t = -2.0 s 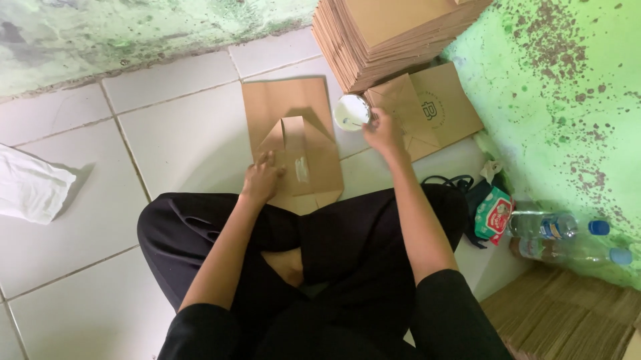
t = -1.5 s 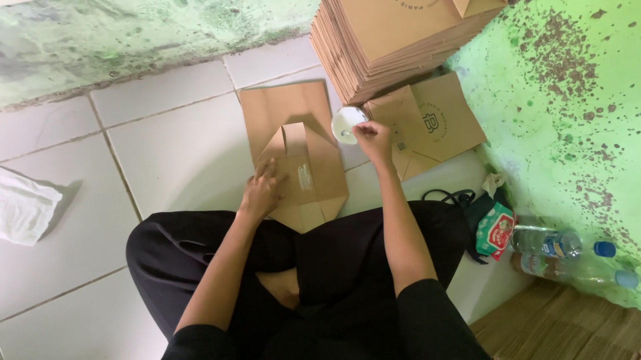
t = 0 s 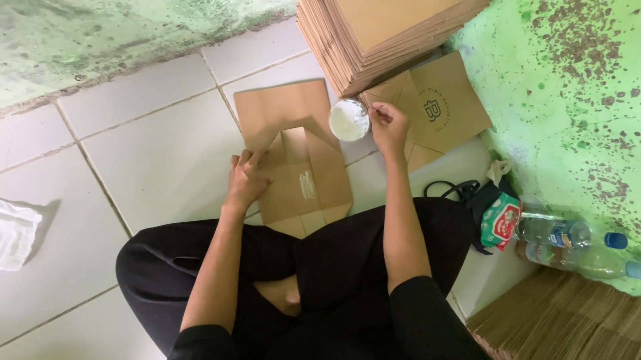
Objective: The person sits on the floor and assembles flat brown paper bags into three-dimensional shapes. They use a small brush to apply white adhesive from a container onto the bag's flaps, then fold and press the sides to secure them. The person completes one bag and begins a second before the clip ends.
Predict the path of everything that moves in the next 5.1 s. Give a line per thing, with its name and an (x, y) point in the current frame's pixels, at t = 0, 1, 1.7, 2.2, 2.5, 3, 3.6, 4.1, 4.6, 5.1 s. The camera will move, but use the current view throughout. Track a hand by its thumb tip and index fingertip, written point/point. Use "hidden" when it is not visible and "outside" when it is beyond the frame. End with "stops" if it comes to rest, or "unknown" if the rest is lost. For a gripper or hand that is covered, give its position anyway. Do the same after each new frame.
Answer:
small glue brush: (369, 106) (276, 160) (286, 137) (271, 160) (285, 139) (303, 133) (308, 131) (305, 133) (324, 135) (339, 146)
right hand: (370, 110)/(372, 105) (279, 156)/(278, 149) (289, 138)/(288, 135) (274, 159)/(272, 155) (287, 139)/(286, 138) (309, 131)/(309, 128) (315, 127)/(315, 124) (312, 129)/(312, 125) (331, 130)/(333, 126) (344, 138)/(342, 136)

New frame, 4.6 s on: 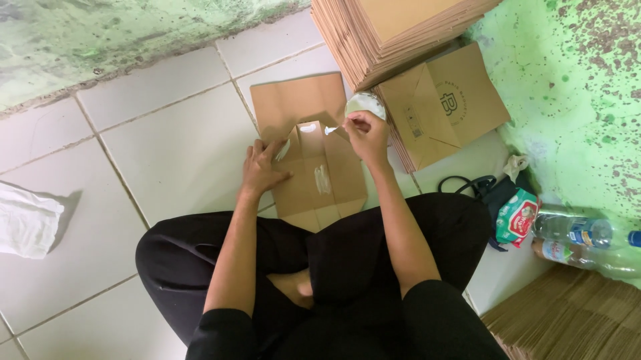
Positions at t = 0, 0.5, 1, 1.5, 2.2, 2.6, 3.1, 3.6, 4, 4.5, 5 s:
brown paper bag: (309, 152) (309, 152) (309, 151) (309, 151) (308, 151) (308, 152) (309, 151) (309, 150) (309, 151) (299, 140) (290, 115)
small glue brush: (338, 127) (353, 139) (352, 140) (348, 140) (311, 128) (318, 122) (307, 128) (284, 151) (308, 126) (379, 104) (370, 118)
left hand: (289, 177)/(284, 141) (290, 178)/(286, 141) (292, 178)/(285, 142) (291, 177)/(285, 142) (290, 177)/(284, 143) (289, 178)/(283, 143) (292, 179)/(275, 140) (292, 178)/(274, 140) (291, 178)/(276, 141) (292, 179)/(259, 136) (281, 149)/(272, 133)
right hand: (346, 122)/(348, 118) (358, 131)/(357, 129) (353, 131)/(352, 129) (351, 129)/(350, 126) (315, 124)/(315, 121) (330, 116)/(331, 112) (311, 128)/(308, 125) (287, 149)/(286, 146) (315, 125)/(311, 123) (386, 101)/(391, 97) (379, 111)/(385, 106)

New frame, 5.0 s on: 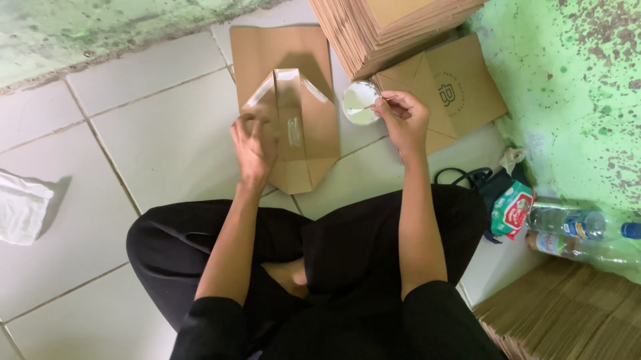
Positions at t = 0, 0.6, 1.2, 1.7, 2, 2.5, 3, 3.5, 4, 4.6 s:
small glue brush: (368, 107) (323, 174) (320, 171) (323, 168) (337, 155) (302, 172) (308, 178) (305, 180) (311, 175) (372, 107)
left hand: (276, 140)/(267, 123) (311, 192)/(310, 166) (309, 189)/(309, 165) (311, 186)/(309, 166) (299, 195)/(306, 164) (278, 189)/(271, 157) (276, 188)/(271, 156) (272, 189)/(271, 156) (272, 187)/(270, 156) (278, 192)/(275, 155)
right hand: (376, 100)/(382, 95) (328, 165)/(326, 160) (326, 159)/(324, 156) (329, 158)/(326, 155) (341, 144)/(340, 143) (309, 164)/(307, 158) (308, 169)/(308, 163) (304, 172)/(305, 167) (310, 164)/(309, 159) (379, 102)/(384, 100)

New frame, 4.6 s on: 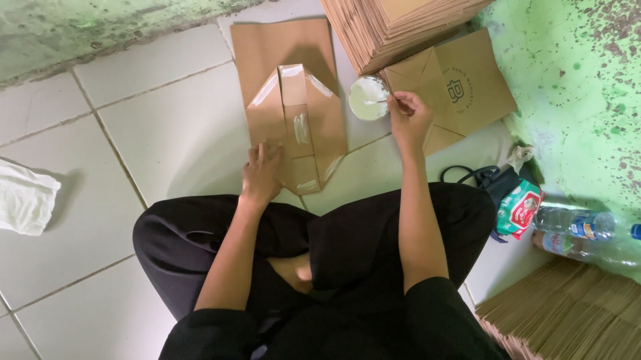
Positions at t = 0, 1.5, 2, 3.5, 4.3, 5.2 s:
small glue brush: (381, 101) (351, 113) (290, 153) (300, 165) (303, 162) (308, 160)
left hand: (283, 186)/(281, 149) (274, 176)/(277, 145) (272, 171)/(277, 146) (263, 169)/(276, 146) stops
right hand: (387, 96)/(393, 94) (366, 105)/(369, 101) (291, 145)/(291, 140) (292, 155)/(288, 152) (296, 152)/(296, 151) (309, 150)/(305, 142)

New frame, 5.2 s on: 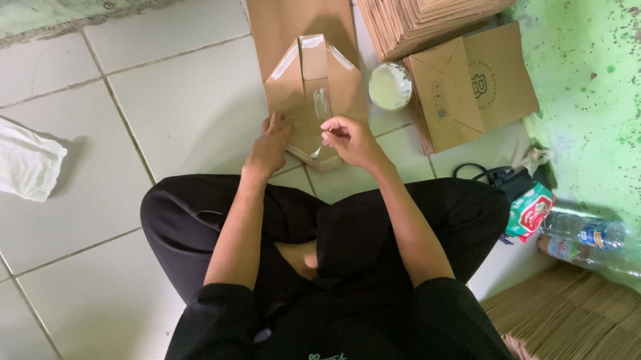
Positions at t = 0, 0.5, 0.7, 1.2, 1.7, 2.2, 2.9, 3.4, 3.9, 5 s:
brown paper bag: (311, 77) (312, 77) (312, 77) (310, 77) (312, 76) (311, 77) (315, 76) (312, 80) (309, 82) (309, 97)
small glue brush: (320, 146) (320, 154) (333, 153) (359, 137) (342, 150) (385, 97) (394, 82) stops
left hand: (273, 153)/(290, 126) (271, 154)/(290, 126) (271, 154)/(290, 125) (279, 163)/(297, 131) (284, 164)/(297, 130) (285, 167)/(296, 132) (280, 101)/(270, 78) (278, 111)/(280, 83) (289, 114)/(300, 108) (269, 104)/(267, 103)
right hand: (326, 135)/(322, 126) (323, 143)/(319, 138) (335, 144)/(330, 138) (365, 130)/(361, 122) (347, 139)/(343, 134) (404, 93)/(408, 90) (359, 88)/(361, 60) (346, 89)/(337, 56) (340, 113)/(302, 90) (313, 115)/(297, 110)

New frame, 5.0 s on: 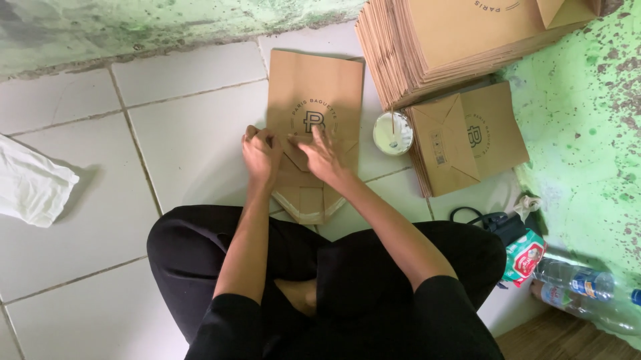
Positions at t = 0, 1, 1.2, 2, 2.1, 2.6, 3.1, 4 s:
left hand: (274, 140)/(273, 138) (273, 142)/(276, 138) (288, 152)/(282, 145) (296, 165)/(304, 163) (295, 170)/(302, 162) (296, 167)/(300, 158) (302, 163)/(298, 140) (300, 171)/(303, 162)
right hand: (315, 152)/(300, 146) (347, 146)/(353, 153) (342, 152)/(351, 148) (325, 169)/(343, 146) (325, 171)/(335, 145) (333, 176)/(319, 176) (331, 174)/(312, 174) (339, 186)/(331, 180)

